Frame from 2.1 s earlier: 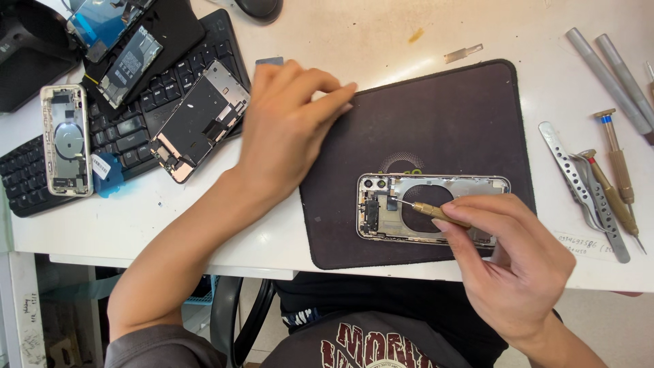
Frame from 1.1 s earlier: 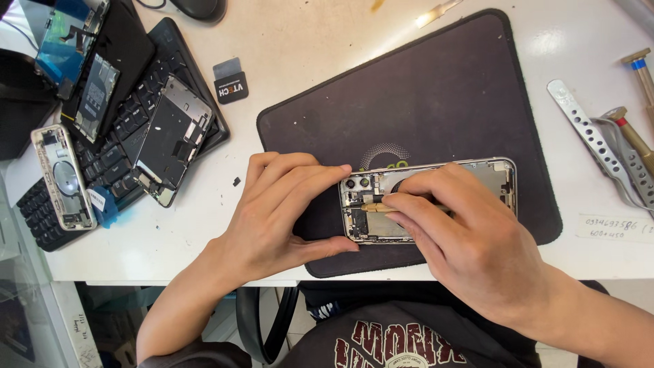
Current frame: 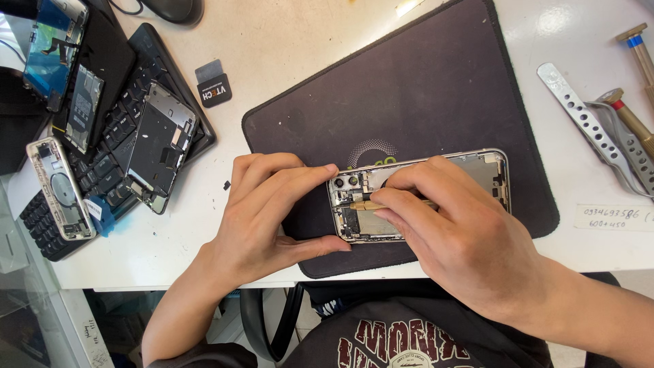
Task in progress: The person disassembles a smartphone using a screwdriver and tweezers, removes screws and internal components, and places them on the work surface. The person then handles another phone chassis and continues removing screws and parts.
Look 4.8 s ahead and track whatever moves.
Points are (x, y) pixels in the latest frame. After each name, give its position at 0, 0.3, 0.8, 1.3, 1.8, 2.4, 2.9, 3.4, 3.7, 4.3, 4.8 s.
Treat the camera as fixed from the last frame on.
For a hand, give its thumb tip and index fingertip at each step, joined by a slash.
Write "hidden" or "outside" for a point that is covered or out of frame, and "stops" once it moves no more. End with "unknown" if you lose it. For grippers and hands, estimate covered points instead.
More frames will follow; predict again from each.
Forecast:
left hand: (346, 256)/(330, 172) (345, 254)/(330, 174) (346, 254)/(329, 173) (343, 253)/(328, 174) (342, 251)/(326, 172) (341, 251)/(323, 167) (343, 246)/(320, 161) (344, 244)/(320, 159) (343, 245)/(316, 155) stops

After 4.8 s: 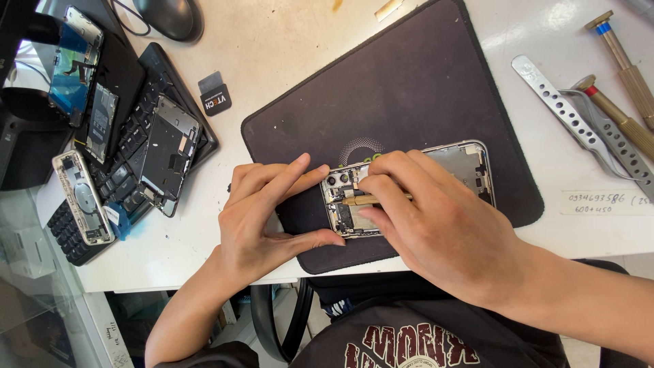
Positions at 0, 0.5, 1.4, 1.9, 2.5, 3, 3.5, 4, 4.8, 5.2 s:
open phone chassis with round cutout: (408, 191) (410, 190) (402, 195) (387, 213) (379, 228) (379, 228) (372, 219) (402, 208) (399, 175) (394, 171)
brass precision screwdriver: (370, 199) (372, 198) (368, 201) (353, 224) (375, 230) (384, 231) (411, 200) outside hidden hidden
brass screwdriver with blue band: (628, 72) (628, 72) (628, 72) (628, 72) (628, 72) (628, 72) (628, 72) (628, 72) (617, 37) (575, 108)
left hand: (341, 243)/(305, 156) (343, 243)/(307, 155) (340, 253)/(309, 160) (327, 218)/(315, 210) (302, 127)/(291, 121) (296, 119)/(292, 107) (341, 272)/(298, 197) (351, 220)/(382, 164) (392, 259)/(462, 230) (425, 278)/(453, 222)
right hand: (369, 217)/(368, 187) (372, 217)/(368, 187) (375, 212)/(363, 187) (368, 219)/(363, 197) (397, 211)/(402, 190) (402, 211)/(412, 188) (453, 189)/(466, 176) outside (638, 53)/outside (607, 81)/(643, 60)

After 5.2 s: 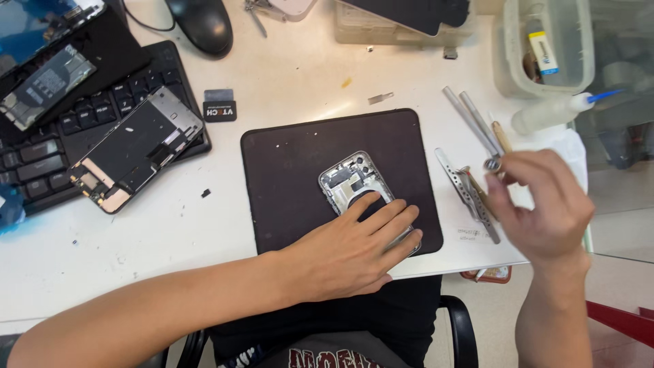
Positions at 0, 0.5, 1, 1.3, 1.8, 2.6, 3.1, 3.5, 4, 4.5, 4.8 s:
brass screwdriver with blue band: (495, 167) (510, 150) (488, 164) stops
brass screwdriver with red band: (478, 191) (478, 191) (490, 177) (494, 184) (501, 155) (460, 164) stops
brass screwdriver with red band: (501, 136) (501, 136) (501, 136) (501, 136) (501, 136) (518, 134) (448, 127) (346, 117) (319, 126) (316, 130) (314, 130)
left hand: (387, 282)/(417, 233) (368, 278)/(411, 244) (352, 265)/(393, 236) (327, 245)/(349, 223) (327, 231)/(336, 207) (321, 234)/(336, 209) (325, 234)/(339, 206) (321, 225)/(329, 188) stops
right hand: (487, 168)/(503, 160) (505, 160)/(512, 150) (492, 189)/(497, 174) (492, 191)/(500, 177) (500, 183)/(510, 168) (543, 165)/(549, 169) unknown

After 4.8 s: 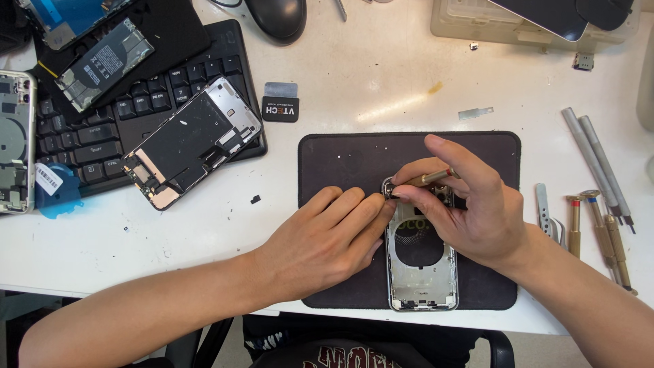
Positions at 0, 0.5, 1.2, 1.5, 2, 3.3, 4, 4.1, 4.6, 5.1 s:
open phone chassis with round cutout: (420, 242) (422, 242) (418, 245) (419, 245) (420, 243) (420, 243) (431, 249) stops
brass screwdriver with red band: (429, 178) hidden hidden hidden (423, 196) (513, 166) (462, 181) (466, 182) (511, 180) (545, 166)
left hand: (369, 241)/(388, 202) (371, 244)/(382, 208) (368, 241)/(381, 206) (368, 243)/(381, 212) (354, 210)/(356, 198) (333, 175)/(336, 157) (388, 218)/(391, 203) (395, 220)/(399, 201) (400, 199)/(395, 189) (332, 181)/(335, 168)
right hand: (401, 192)/(433, 141) (395, 210)/(422, 201) (397, 212)/(387, 170) (402, 221)/(387, 173) (415, 206)/(402, 145) (468, 171)/(507, 96) (434, 184)/(442, 124) (438, 184)/(447, 123) (473, 178)/(499, 114) (496, 159)/(543, 90)

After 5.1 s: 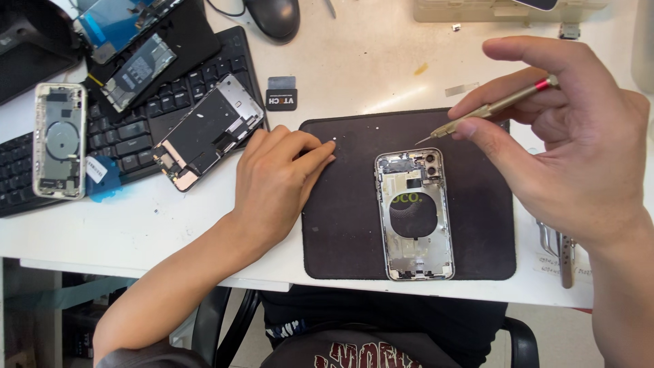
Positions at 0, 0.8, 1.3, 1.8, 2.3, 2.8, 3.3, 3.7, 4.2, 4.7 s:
brass screwdriver with red band: (490, 108) (448, 131) (434, 146) hidden hidden hidden hidden (454, 134) (420, 119) (417, 114)
left hand: (331, 160)/(332, 147) (382, 233)/(388, 206) (383, 231)/(388, 206) (380, 230)/(387, 205) (380, 228)/(385, 205) (380, 229)/(386, 206) (380, 228)/(386, 207) (376, 201)/(379, 185) (356, 152)/(356, 135) (376, 164)/(373, 137)
right hand: (466, 117)/(490, 43) (433, 143)/(431, 85) (418, 160)/(422, 125) (408, 156)/(433, 146) (425, 164)/(426, 152) (417, 160)/(399, 127) (406, 161)/(402, 111) (437, 148)/(425, 86) (399, 122)/(406, 80) (399, 113)/(402, 77)

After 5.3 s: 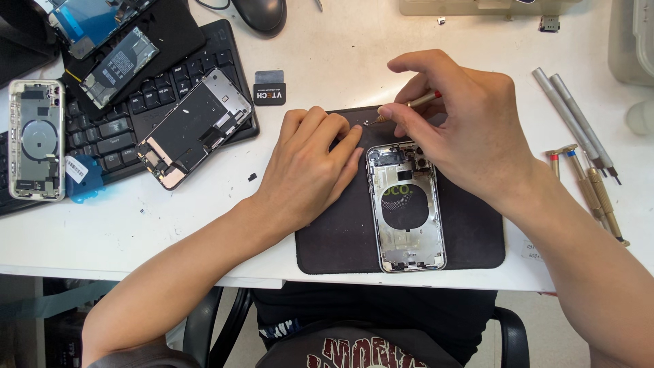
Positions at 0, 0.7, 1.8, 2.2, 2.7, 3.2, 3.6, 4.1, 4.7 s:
brass screwdriver with red band: (409, 105) (409, 107) (480, 116) (483, 154) (463, 130) (462, 131) (466, 138) hidden hidden
left hand: (358, 156)/(356, 133) (356, 153)/(361, 129) (372, 209)/(377, 185) (372, 218)/(383, 194) (367, 218)/(377, 199) (362, 215)/(376, 203) (359, 217)/(379, 205) (359, 217)/(375, 210) (362, 215)/(374, 210)
right hand: (388, 108)/(394, 69) (388, 111)/(393, 71) (464, 120)/(464, 76) (475, 180)/(473, 155) (387, 161)/(391, 151) (383, 165)/(389, 154) (387, 164)/(395, 153) (386, 167)/(389, 160) (388, 170)/(391, 162)

